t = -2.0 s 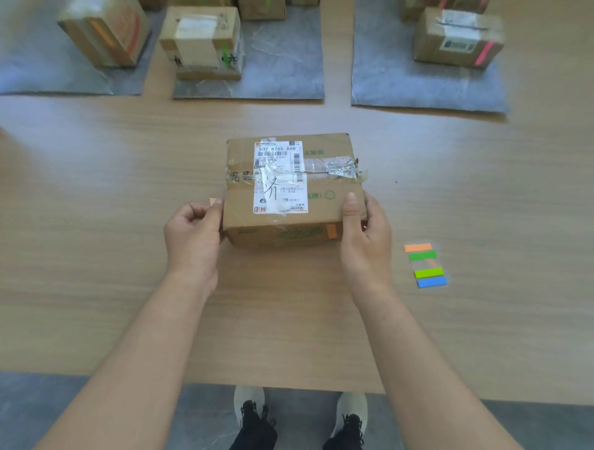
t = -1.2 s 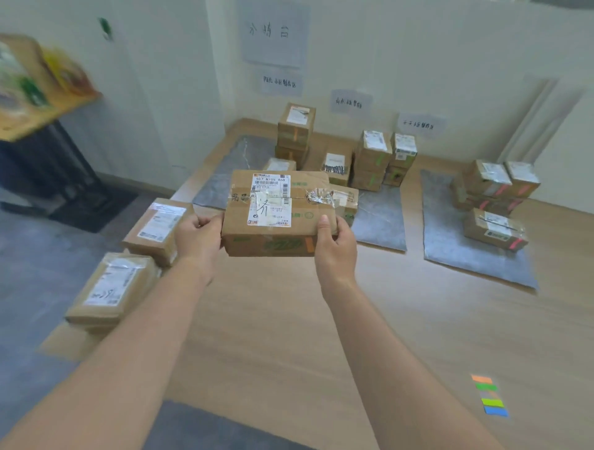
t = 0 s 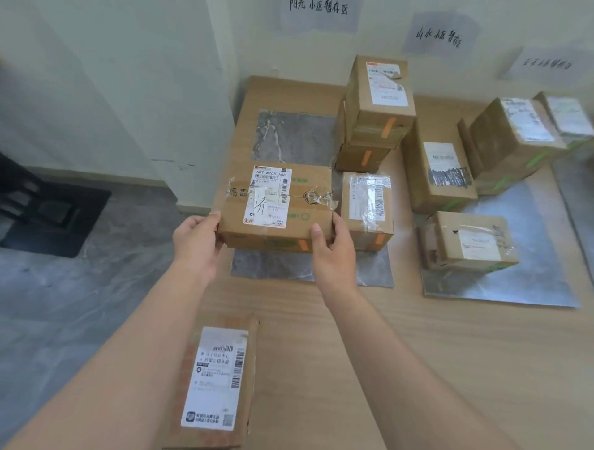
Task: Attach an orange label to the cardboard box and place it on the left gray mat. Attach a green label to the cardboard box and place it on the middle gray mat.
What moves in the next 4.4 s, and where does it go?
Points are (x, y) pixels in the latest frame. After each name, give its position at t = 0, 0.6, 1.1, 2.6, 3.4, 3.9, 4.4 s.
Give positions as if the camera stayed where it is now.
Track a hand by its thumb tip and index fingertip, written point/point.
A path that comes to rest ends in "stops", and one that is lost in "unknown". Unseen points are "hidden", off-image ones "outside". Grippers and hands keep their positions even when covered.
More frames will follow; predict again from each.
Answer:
wide taped cardboard box with green print: (278, 206) (287, 218) stops
cardboard box with red print: (217, 382) (217, 382) (217, 382) (331, 398) outside outside outside
left hand: (219, 217)/(211, 227) (227, 229)/(225, 233) (170, 274)/(170, 289) (284, 408)/(300, 415) outside outside outside
right hand: (317, 225)/(323, 212) (322, 238)/(332, 238) (324, 283)/(321, 284) outside/(365, 423) outside outside outside

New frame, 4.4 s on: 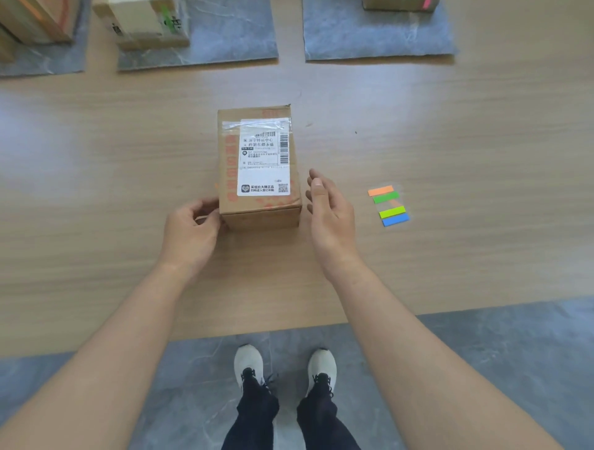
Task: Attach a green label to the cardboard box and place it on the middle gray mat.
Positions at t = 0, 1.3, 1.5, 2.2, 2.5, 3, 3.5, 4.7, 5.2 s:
cardboard box with red print: (260, 165) (249, 170) (249, 170) (249, 170) (249, 170) (249, 170) (249, 170) (253, 167) (252, 175)
green sticky label: (386, 198) (386, 198) (386, 198) (394, 196) (423, 192) (360, 199) (303, 254) (261, 229) (262, 228)
left hand: (218, 212)/(227, 203) (373, 195)/(370, 194) (376, 192)/(373, 186) (374, 192)/(370, 186) (375, 193)/(369, 186) (355, 194)/(361, 198) (300, 244)/(304, 238) (213, 231)/(210, 229) (173, 193)/(210, 181)
right hand: (315, 182)/(308, 171) (380, 195)/(386, 192) (388, 194)/(389, 194) (417, 188)/(418, 188) (432, 188)/(433, 188) (366, 205)/(365, 201) (322, 247)/(322, 240) (273, 222)/(270, 209) (286, 197)/(265, 197)

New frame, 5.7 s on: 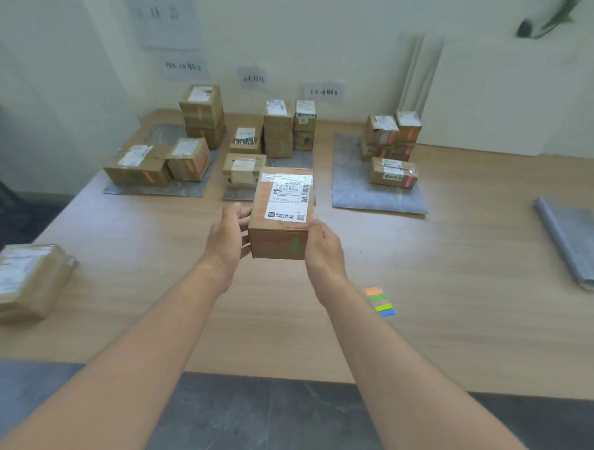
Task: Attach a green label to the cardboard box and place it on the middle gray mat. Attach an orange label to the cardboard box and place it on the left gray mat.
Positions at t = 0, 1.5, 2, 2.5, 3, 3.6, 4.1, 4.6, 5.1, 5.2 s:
cardboard box with red print: (282, 212) (288, 159) (285, 168) (284, 175) stops
cardboard box marked 100291: (32, 280) (32, 280) (32, 280) (32, 280) (32, 280) (32, 280) (32, 280) (40, 269) (122, 255) (143, 257)
green sticky label: (295, 245) (295, 182) (293, 185) stops
left hand: (237, 206)/(263, 208) (263, 147)/(274, 148) (268, 161)/(274, 164) (256, 165)/(265, 172) (190, 164)/(205, 172) outside/(8, 196) outside outside (45, 229)/(65, 236) (76, 235)/(93, 240)
right hand: (313, 214)/(294, 216) (304, 157)/(302, 161) (299, 163)/(295, 167) (303, 162)/(310, 166) (248, 160)/(250, 162) (79, 207)/(74, 209) (10, 262)/outside (8, 255)/(6, 270) (100, 255)/(100, 246) (122, 261)/(131, 249)

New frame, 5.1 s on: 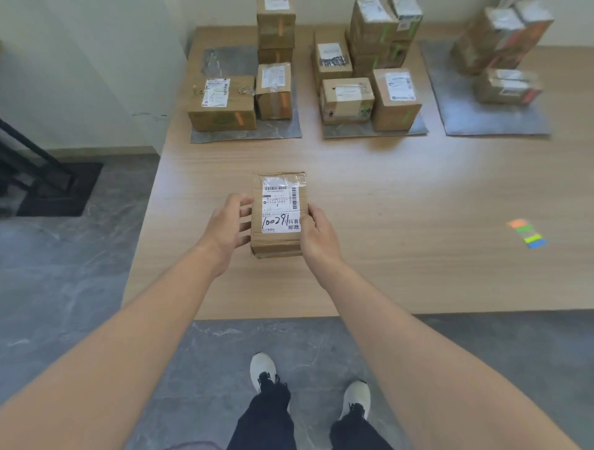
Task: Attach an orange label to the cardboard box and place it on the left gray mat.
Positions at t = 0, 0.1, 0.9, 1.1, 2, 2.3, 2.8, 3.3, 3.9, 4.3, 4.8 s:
cardboard box marked 100291: (279, 213) (303, 214) (432, 207) (435, 208) (441, 207) stops
orange sticky label: (519, 224) (519, 224) (519, 224) (519, 224) (519, 224) (522, 224) (528, 224) (525, 219) (523, 225) (549, 221) (527, 234)
left hand: (244, 195)/(262, 200) (280, 199)/(296, 202) (439, 188)/(449, 190) (447, 191)/(457, 192) (525, 244)/(518, 239) (523, 245)/(514, 239) (525, 246)/(516, 238) (529, 245)/(516, 239) (534, 244)/(515, 241) (536, 244)/(516, 239) (527, 238)/(527, 236)
right hand: (303, 217)/(290, 207) (332, 222)/(321, 207) (476, 203)/(473, 199) (477, 207)/(472, 199) (515, 228)/(525, 223) (515, 222)/(527, 221) (529, 225)/(538, 207) (527, 222)/(527, 217) (532, 227)/(532, 226) (555, 221)/(554, 217) (544, 227)/(532, 227)

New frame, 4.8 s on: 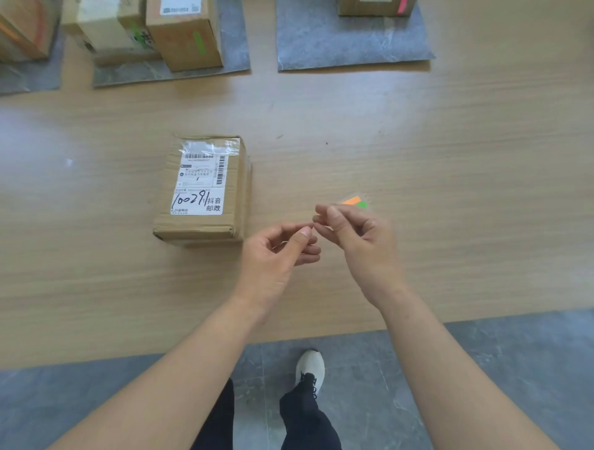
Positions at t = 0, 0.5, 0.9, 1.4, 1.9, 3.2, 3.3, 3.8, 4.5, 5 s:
cardboard box marked 100291: (204, 189) (204, 189) (204, 189) (204, 189) (201, 185) outside outside hidden outside outside
orange sticky label: (313, 225) (224, 260) (201, 263) (208, 244) (208, 241) outside hidden hidden outside outside
left hand: (305, 233)/(310, 229) (221, 272)/(227, 264) (198, 284)/(204, 273) (204, 253)/(205, 254) (210, 247)/(206, 247) unknown
right hand: (333, 214)/(322, 213) (226, 265)/(226, 249) (200, 274)/(211, 251) (211, 242)/(217, 222) (213, 235)/(210, 223) unknown

